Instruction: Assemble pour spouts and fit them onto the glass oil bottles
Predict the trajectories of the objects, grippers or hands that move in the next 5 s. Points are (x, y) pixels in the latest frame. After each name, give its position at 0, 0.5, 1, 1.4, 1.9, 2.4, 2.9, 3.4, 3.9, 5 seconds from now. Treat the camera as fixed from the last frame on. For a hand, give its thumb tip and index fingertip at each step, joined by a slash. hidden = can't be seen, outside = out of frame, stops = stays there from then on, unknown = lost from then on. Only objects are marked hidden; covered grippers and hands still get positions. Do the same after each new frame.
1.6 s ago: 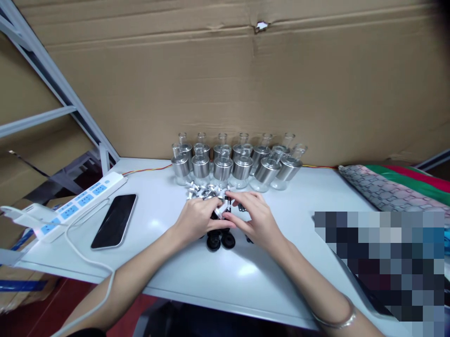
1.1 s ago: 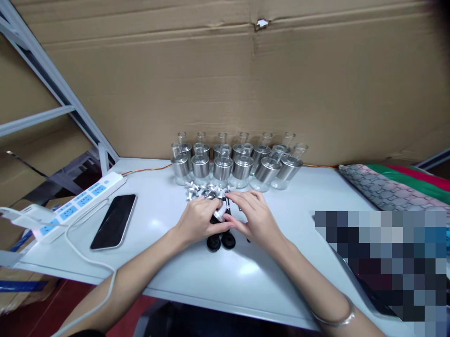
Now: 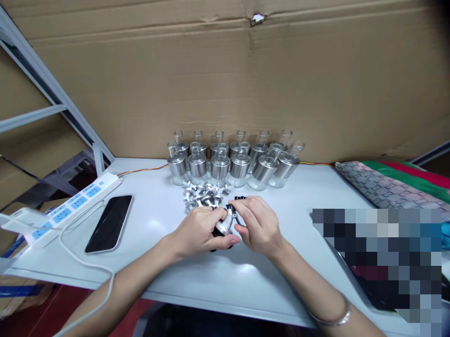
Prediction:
silver metal pour spout: (224, 224) (225, 225) (225, 235) (214, 213) stops
black spout flip lever: (231, 211) (233, 214) (258, 205) (249, 200) (254, 205) (253, 210) (252, 212) (257, 209) (257, 206) hidden
small black spout tip insert: hidden hidden (233, 220) (219, 200) stops
left hand: (242, 239)/(218, 229) (239, 238)/(215, 234) (237, 251)/(223, 234) (224, 220)/(213, 213) (226, 223)/(214, 215) stops
right hand: (236, 229)/(223, 201) (235, 230)/(226, 209) (266, 200)/(249, 212) (248, 193)/(250, 202) (254, 195)/(254, 203) (254, 192)/(253, 199) (262, 212)/(252, 214) (260, 208)/(256, 211) (260, 199)/(253, 197) (238, 204)/(237, 191)

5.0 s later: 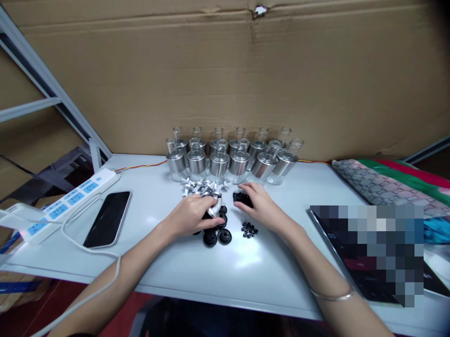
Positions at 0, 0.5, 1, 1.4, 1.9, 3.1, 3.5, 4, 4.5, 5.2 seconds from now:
silver metal pour spout: (214, 208) (214, 208) (214, 208) (215, 209) (215, 212) (221, 215) (217, 215) (218, 213) stops
small black spout tip insert: (219, 197) (219, 196) (219, 197) (220, 198) (222, 207) hidden hidden hidden hidden hidden
left hand: (224, 220)/(214, 210) (225, 220)/(213, 210) (225, 220)/(212, 211) (221, 216)/(213, 211) (209, 216)/(213, 214) (218, 214)/(224, 212) (221, 214)/(218, 214) (222, 212)/(219, 211) (224, 215)/(221, 211) (221, 212)/(221, 208)
right hand: (237, 201)/(235, 188) (232, 210)/(230, 197) (236, 209)/(233, 198) (236, 206)/(232, 193) (224, 211)/(219, 209) (223, 204)/(236, 222) (223, 207)/(223, 216) (223, 208)/(223, 217) (222, 207)/(223, 220) (223, 208)/(218, 213)

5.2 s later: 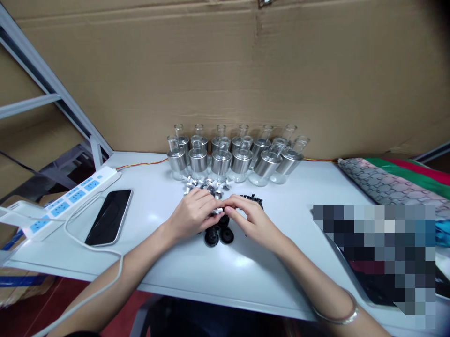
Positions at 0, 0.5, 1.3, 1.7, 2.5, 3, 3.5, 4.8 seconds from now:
small black spout tip insert: hidden (224, 208) (252, 200) (253, 220) (246, 222) hidden hidden hidden
right hand: (225, 208)/(220, 213) (224, 209)/(225, 213) (253, 202)/(253, 211) (256, 219)/(257, 225) (242, 215)/(250, 228) (244, 224)/(243, 228) (243, 230)/(244, 227) (253, 229)/(249, 220)

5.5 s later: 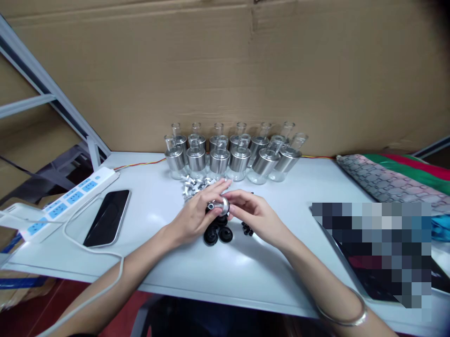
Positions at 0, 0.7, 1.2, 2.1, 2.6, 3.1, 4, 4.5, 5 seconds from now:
silver metal pour spout: (219, 206) (214, 205) (218, 208) (217, 211) (216, 213) (209, 213) (207, 211) (214, 211) (210, 214)
black ribbed spout stopper: (228, 206) (226, 203) (227, 207) (226, 211) (226, 213) (223, 215) (220, 211) (224, 211) (222, 214)
left hand: (220, 210)/(225, 204) (227, 215)/(225, 197) (227, 217)/(229, 201) (228, 222)/(224, 203) (226, 224)/(225, 205) (224, 231)/(220, 210) (221, 223)/(217, 206) (218, 212)/(223, 208) (223, 225)/(216, 209)
right hand: (225, 207)/(218, 201) (226, 207)/(223, 199) (222, 208)/(224, 201) (224, 207)/(224, 209) (224, 213)/(222, 210) (222, 219)/(219, 213) (228, 212)/(224, 203) (223, 211)/(222, 209) (222, 216)/(220, 211)

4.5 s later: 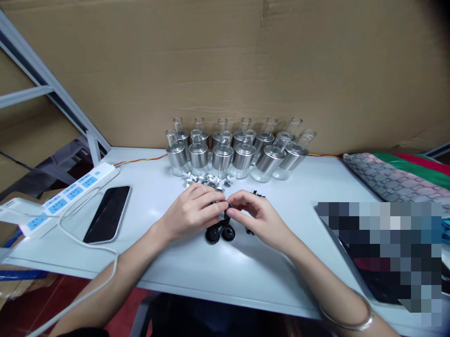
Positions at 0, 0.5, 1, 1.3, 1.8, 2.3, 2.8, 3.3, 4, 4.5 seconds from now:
silver metal pour spout: (217, 210) (213, 213) (208, 213) (207, 213) (193, 177) (190, 179) hidden hidden hidden hidden
black ribbed spout stopper: (227, 210) (225, 213) (223, 213) (220, 214) (238, 193) (234, 191) (225, 210) (223, 211) (223, 207) (224, 206)
left hand: (222, 211)/(227, 207) (226, 224)/(220, 207) (224, 230)/(216, 206) (222, 227)/(215, 207) (205, 185)/(206, 172) (194, 178)/(197, 173) (201, 189)/(191, 177) (202, 191)/(194, 175) (203, 189)/(195, 177) (180, 167)/(175, 160)
right hand: (227, 210)/(225, 207) (225, 214)/(223, 209) (226, 221)/(222, 216) (227, 223)/(219, 221) (244, 200)/(238, 196) (243, 197)/(236, 190) (233, 213)/(220, 210) (230, 211)/(220, 207) (224, 207)/(216, 202) (267, 165)/(252, 168)

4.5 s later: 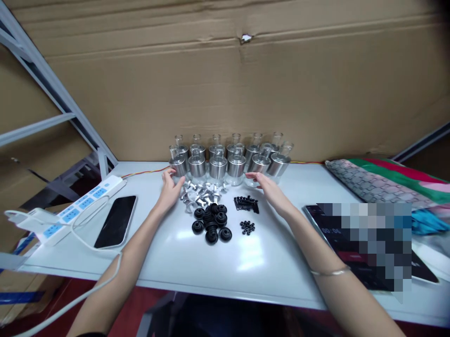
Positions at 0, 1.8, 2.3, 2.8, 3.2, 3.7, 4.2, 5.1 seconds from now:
silver metal pour spout: hidden hidden hidden hidden hidden (204, 186) (206, 188) (231, 203)
left hand: (182, 177)/(177, 171) (164, 166)/(174, 162) (173, 168)/(164, 156) (205, 196)/(211, 185) (201, 194)/(212, 185) (203, 189)/(207, 187) (206, 190)/(209, 184) (222, 207)/(224, 203)
right hand: (255, 172)/(244, 176) (288, 167)/(280, 165) (285, 174)/(296, 169) (250, 187)/(245, 182) (251, 186)/(247, 176) (253, 185)/(250, 175) (247, 187)/(244, 179) (236, 195)/(233, 196)

